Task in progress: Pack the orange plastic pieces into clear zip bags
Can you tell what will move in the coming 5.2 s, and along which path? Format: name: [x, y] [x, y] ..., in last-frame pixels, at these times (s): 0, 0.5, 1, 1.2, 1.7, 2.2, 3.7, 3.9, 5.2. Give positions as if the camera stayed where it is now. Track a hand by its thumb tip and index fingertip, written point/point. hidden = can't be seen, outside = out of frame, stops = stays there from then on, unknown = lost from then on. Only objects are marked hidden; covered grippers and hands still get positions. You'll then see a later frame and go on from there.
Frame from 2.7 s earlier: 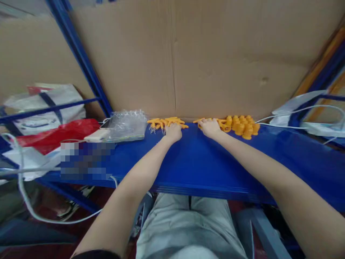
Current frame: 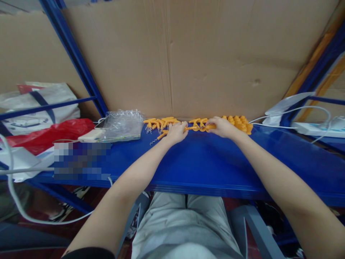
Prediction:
orange plastic corkscrew sleeve: [211, 127] [212, 124] [207, 128] [207, 127] [204, 125] [204, 124] stops
right hand: [209, 129]/[205, 126] [207, 127]/[203, 123] [201, 130]/[200, 127] [200, 129]/[201, 126] [203, 129]/[201, 120] [202, 117]/[203, 128] [203, 129]/[203, 125] [203, 127]/[203, 125] [203, 120]/[207, 126]

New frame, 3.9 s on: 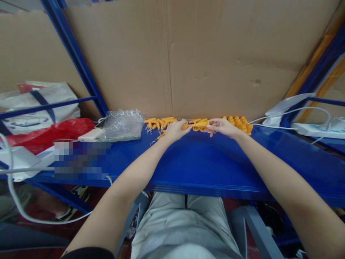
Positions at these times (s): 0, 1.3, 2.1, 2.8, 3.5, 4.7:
orange plastic corkscrew sleeve: [203, 124] [202, 123] [202, 123] [202, 123] [202, 125] [195, 124]
left hand: [190, 127]/[186, 125] [190, 125]/[187, 122] [189, 126]/[186, 123] [190, 125]/[187, 121] [190, 126]/[187, 121] [180, 134]/[179, 131]
right hand: [203, 127]/[203, 126] [203, 120]/[207, 126] [203, 125]/[204, 123] [204, 121]/[207, 127] [205, 121]/[205, 126] [190, 125]/[189, 123]

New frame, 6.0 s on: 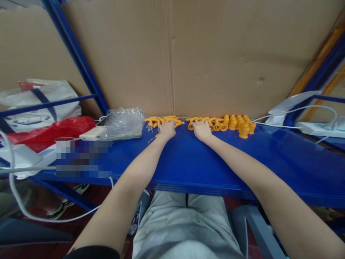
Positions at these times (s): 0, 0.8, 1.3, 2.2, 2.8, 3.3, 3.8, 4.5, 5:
left hand: [172, 127]/[174, 125] [175, 119]/[176, 119] [179, 122]/[178, 123] [181, 124]/[179, 129] [182, 126]/[180, 130] [183, 130]/[181, 132] stops
right hand: [195, 126]/[191, 124] [195, 126]/[192, 125] [196, 125]/[194, 124] [194, 126]/[193, 125] [195, 126]/[195, 123] [194, 126]/[195, 122] [209, 117]/[211, 113] [228, 119]/[230, 118] [226, 118]/[228, 119]

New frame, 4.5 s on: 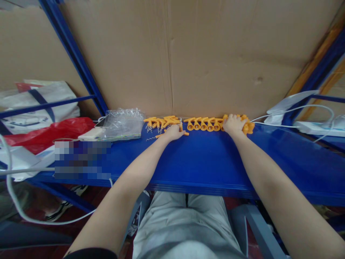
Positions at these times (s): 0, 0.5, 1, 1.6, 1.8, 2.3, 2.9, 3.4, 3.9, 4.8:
orange plastic corkscrew sleeve: hidden hidden hidden hidden hidden [232, 118] [231, 120] [231, 118] [221, 114] [200, 125]
left hand: [184, 131]/[181, 134] [184, 131]/[182, 134] [184, 131]/[181, 134] [184, 131]/[182, 134] [184, 130]/[181, 133] [184, 130]/[181, 133] [184, 131]/[181, 133] [183, 130]/[182, 133] [183, 125]/[182, 125] [180, 128]/[179, 126]
right hand: [227, 119]/[229, 118] [225, 118]/[227, 119] [223, 118]/[226, 119] [223, 119]/[226, 120] [227, 119]/[227, 119] [233, 117]/[230, 115] [227, 124]/[227, 119] [230, 120]/[231, 115] [221, 117]/[222, 113] [203, 127]/[199, 125]

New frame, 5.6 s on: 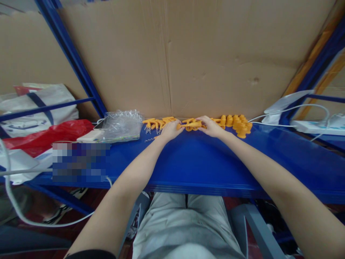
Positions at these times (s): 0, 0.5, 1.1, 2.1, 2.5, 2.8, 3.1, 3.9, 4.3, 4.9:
orange T-handle corkscrew: [182, 126] [182, 126] [183, 126] [182, 122] [191, 111] [183, 116] [182, 120] stops
orange plastic corkscrew sleeve: [196, 124] [195, 125] [196, 126] [196, 121] [203, 113] [192, 118] [187, 124] [183, 127] stops
orange T-handle corkscrew: hidden hidden hidden hidden hidden hidden [167, 126] [172, 125] [172, 129] [175, 130]
left hand: [183, 127]/[181, 124] [183, 126]/[181, 124] [185, 127]/[182, 124] [184, 125]/[181, 114] [176, 131]/[175, 126] [175, 131]/[173, 129] [170, 130]/[169, 128] [169, 121]/[171, 120] [171, 120]/[172, 117] [175, 131]/[174, 131]
right hand: [197, 128]/[194, 121] [195, 122]/[196, 125] [197, 118]/[200, 131] [198, 118]/[201, 122] [201, 115]/[202, 110] [186, 121]/[187, 116] [184, 123]/[182, 119] [184, 127]/[185, 124] [183, 127]/[178, 123] [185, 127]/[184, 125]

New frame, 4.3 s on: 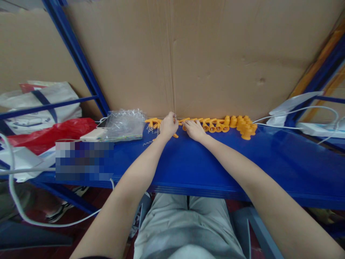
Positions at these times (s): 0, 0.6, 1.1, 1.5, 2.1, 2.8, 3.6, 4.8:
orange T-handle corkscrew: [175, 129] [178, 130] [179, 128] [179, 128] [179, 128] [179, 128] [179, 128] [184, 129]
orange plastic corkscrew sleeve: hidden hidden hidden hidden hidden [229, 120] [229, 113] [210, 124]
left hand: [174, 119]/[175, 117] [178, 131]/[177, 131] [178, 131]/[177, 130] [178, 131]/[177, 130] [179, 131]/[177, 130] [179, 131]/[178, 130] [179, 132]/[178, 130] [186, 129]/[185, 128]
right hand: [186, 127]/[181, 123] [188, 127]/[187, 125] [189, 129]/[186, 125] [189, 128]/[186, 125] [206, 129]/[203, 128] [229, 122]/[228, 119] [225, 110]/[228, 108] [209, 129]/[208, 122]

